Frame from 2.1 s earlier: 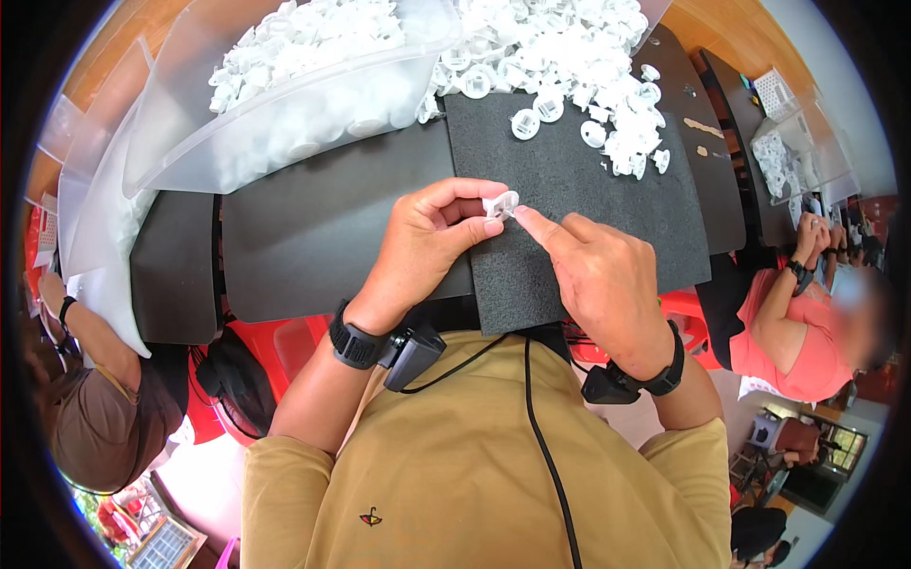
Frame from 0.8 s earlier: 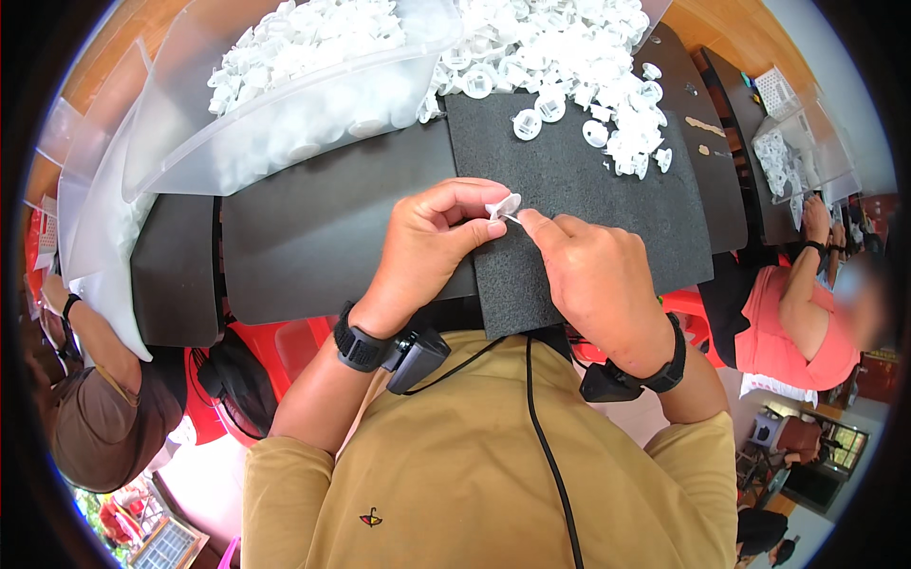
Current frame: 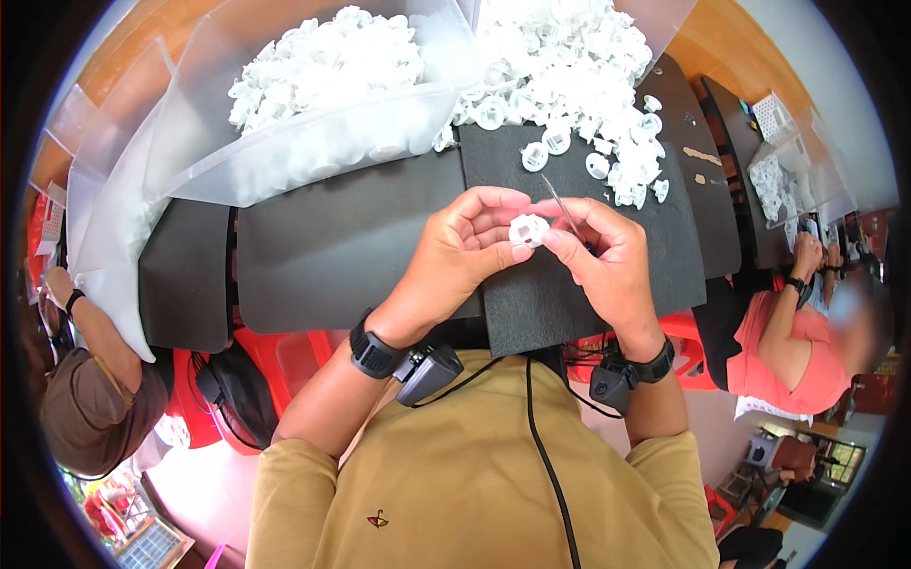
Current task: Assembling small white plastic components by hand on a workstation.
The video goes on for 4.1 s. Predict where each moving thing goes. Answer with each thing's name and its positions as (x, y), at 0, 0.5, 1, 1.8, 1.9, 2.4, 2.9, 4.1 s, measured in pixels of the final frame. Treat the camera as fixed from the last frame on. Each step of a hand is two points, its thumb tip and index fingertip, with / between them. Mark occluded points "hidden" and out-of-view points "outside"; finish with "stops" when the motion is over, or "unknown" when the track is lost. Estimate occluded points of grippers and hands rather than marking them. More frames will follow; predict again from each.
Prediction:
thin metal hand tool: (567, 213) (581, 205) (582, 181) (540, 146) (565, 173) (569, 171) (555, 178) (546, 228)
round white plastic component: (528, 230) (544, 226) (552, 210) hidden hidden hidden hidden hidden
round white plastic component: (534, 156) (534, 156) (534, 156) (529, 175) (527, 188) (541, 197) (534, 211) (519, 206)
left hand: (525, 245)/(523, 201) (540, 243)/(540, 198) (537, 241)/(538, 196) (529, 228)/(516, 172) (528, 224)/(512, 169) (509, 220)/(518, 198) (524, 226)/(523, 192) (516, 222)/(515, 190)
right hand: (546, 240)/(543, 209) (559, 231)/(565, 224) (573, 208)/(578, 204) (539, 171)/(543, 164) (543, 194)/(545, 198) (548, 184)/(563, 163) (537, 209)/(534, 205) (562, 247)/(543, 219)

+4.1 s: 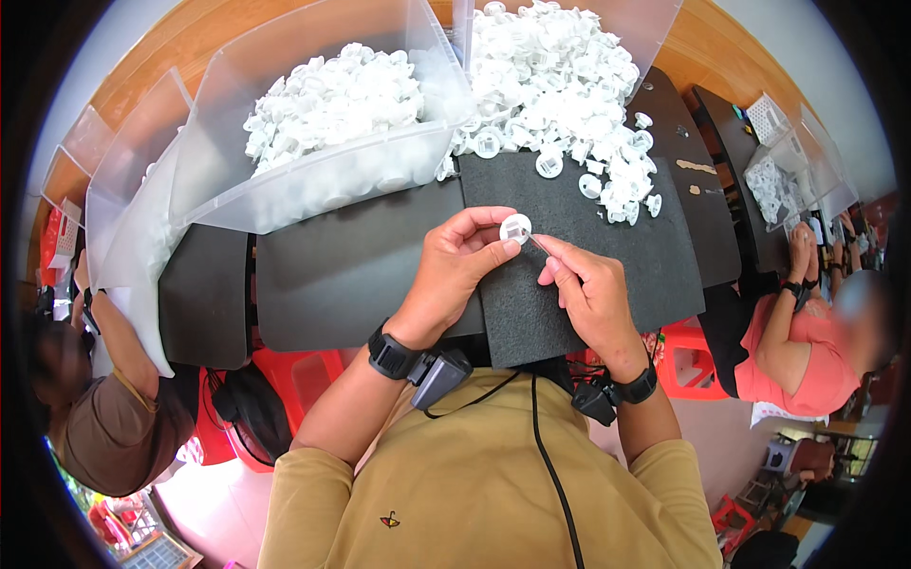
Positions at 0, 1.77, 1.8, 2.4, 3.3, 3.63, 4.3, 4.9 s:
thin metal hand tool: (542, 248) (534, 227) (533, 226) (521, 240) (545, 210) (539, 233) (532, 236) (532, 232)
right hand: (558, 265)/(540, 239) (562, 247)/(550, 231) (560, 249)/(547, 232) (549, 262)/(535, 239) (553, 239)/(547, 222) (569, 255)/(556, 233) (568, 262)/(550, 235) (568, 262)/(559, 233)

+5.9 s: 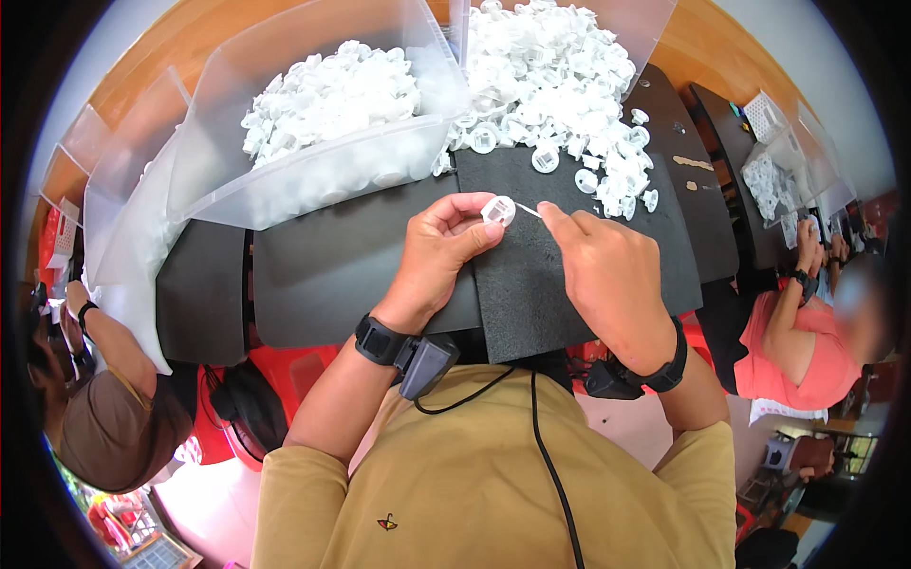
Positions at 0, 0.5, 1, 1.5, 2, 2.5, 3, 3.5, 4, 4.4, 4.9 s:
thin metal hand tool: (531, 211) (519, 230) (516, 232) (523, 228) (509, 233) (545, 239) (553, 201) (543, 197) (542, 217) (534, 200) (518, 229)
round white plastic component: (498, 212) (499, 216) (500, 222) (499, 218) (497, 220) (508, 217) (520, 228) (510, 217) stops
left hand: (498, 226)/(495, 200) (503, 234)/(499, 200) (503, 241)/(502, 209) (502, 239)/(499, 207) (501, 239)/(498, 211) (510, 238)/(501, 203) (515, 241)/(511, 210) (500, 224)/(509, 198) (506, 231)/(508, 207) (511, 240)/(507, 205) (503, 235)/(501, 204)
right hand: (568, 246)/(556, 217) (556, 258)/(540, 227) (551, 256)/(542, 240) (558, 256)/(546, 237) (542, 257)/(533, 243) (547, 259)/(541, 236) (535, 233)/(527, 222) (535, 221)/(529, 209) (550, 245)/(542, 219) (548, 234)/(537, 211) (564, 263)/(534, 231)

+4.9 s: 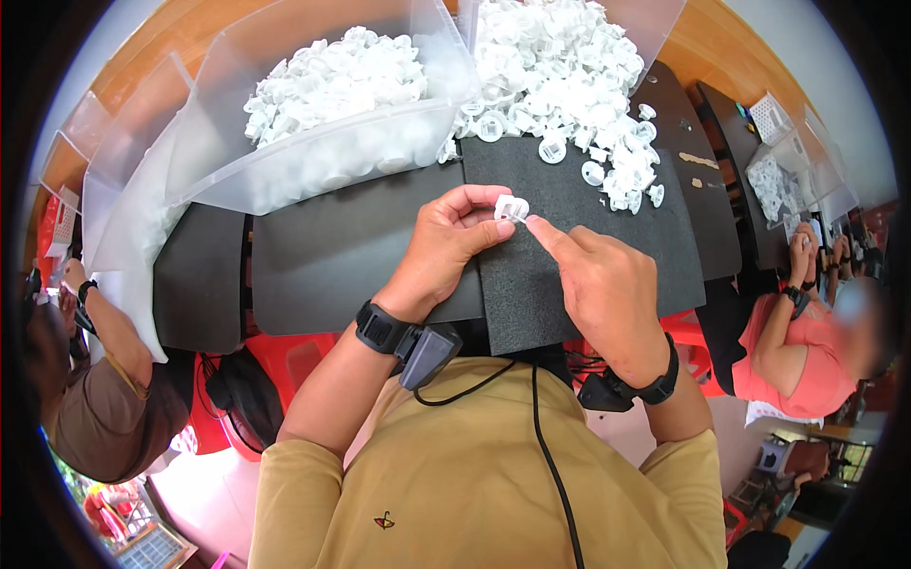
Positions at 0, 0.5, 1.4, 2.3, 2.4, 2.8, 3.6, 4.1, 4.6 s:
thin metal hand tool: (524, 219) (520, 213) (527, 217) (559, 167) (562, 163) (571, 148) (561, 145) (564, 152) (567, 172)
round white plastic component: (552, 149) (552, 149) (552, 149) (552, 149) (558, 151) (559, 155) (537, 163) (536, 168) (530, 162)
left hand: (507, 225)/(506, 193) (509, 226)/(505, 195) (514, 234)/(513, 204) (519, 236)/(521, 198) (524, 236)/(526, 198) (529, 233)/(532, 188) (530, 179)/(531, 155) (531, 184)/(532, 155) (525, 176)/(527, 151)
right hand: (569, 255)/(540, 221) (559, 254)/(545, 221) (573, 244)/(558, 219) (559, 107)/(550, 94) (566, 149)/(553, 131) (564, 156)/(566, 147) (552, 167)/(543, 175) (551, 168)/(544, 164) (581, 200)/(567, 177)

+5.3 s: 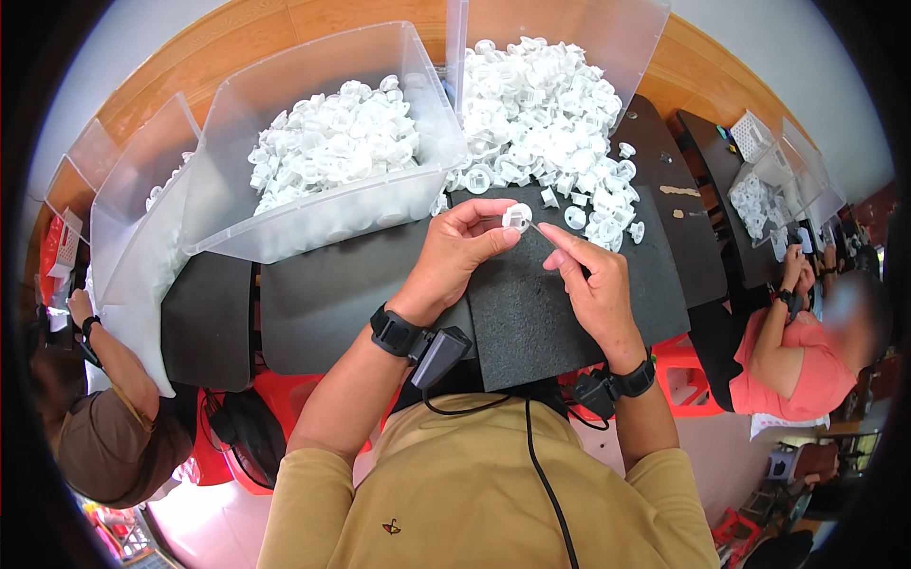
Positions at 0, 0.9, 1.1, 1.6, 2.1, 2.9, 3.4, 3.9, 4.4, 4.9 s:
thin metal hand tool: (535, 228) (538, 225) (537, 225) (537, 226) (539, 225) (537, 225) (538, 217) (536, 220) (538, 229) (553, 219)
right hand: (563, 255)/(547, 227) (571, 252)/(549, 225) (571, 252)/(549, 226) (572, 252)/(550, 225) (573, 252)/(553, 224) (584, 241)/(560, 227) (588, 237)/(556, 215) (583, 243)/(554, 218) (584, 238)/(558, 224) (575, 236)/(555, 211)

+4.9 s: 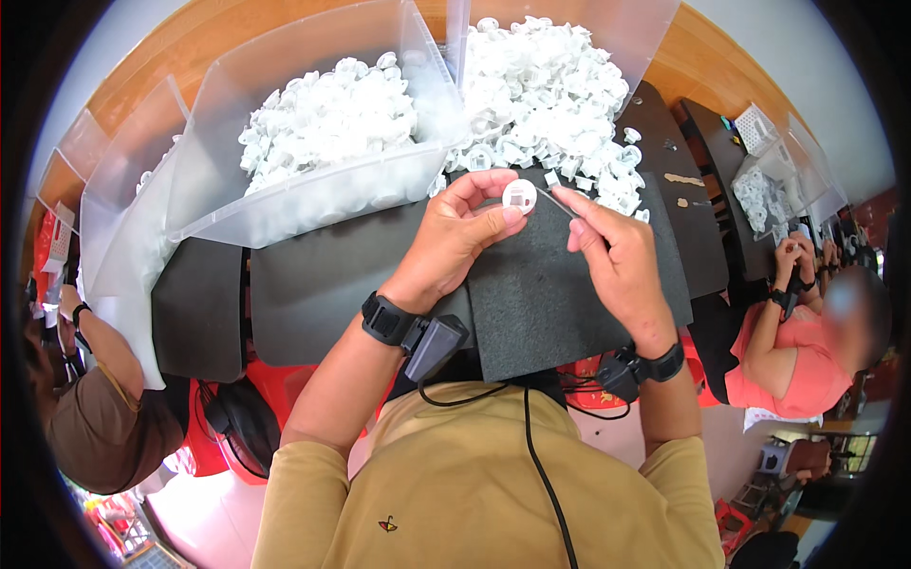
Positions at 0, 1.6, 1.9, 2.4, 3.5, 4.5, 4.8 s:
thin metal hand tool: (558, 203) (544, 182) (550, 186) (540, 220) (527, 231) stops
round white plastic component: (520, 196) (533, 218) (521, 203) (522, 210) (522, 225) (520, 218) (518, 218)
left hand: (517, 210)/(517, 178) (528, 233)/(533, 200) (524, 221)/(524, 188) (523, 228)/(526, 195) (520, 244)/(523, 215) (520, 238)/(522, 210) (519, 235)/(521, 210)
right hand: (580, 222)/(560, 195) (561, 223)/(554, 196) (542, 205)/(538, 205) (583, 253)/(560, 217) (563, 258)/(545, 230) stops

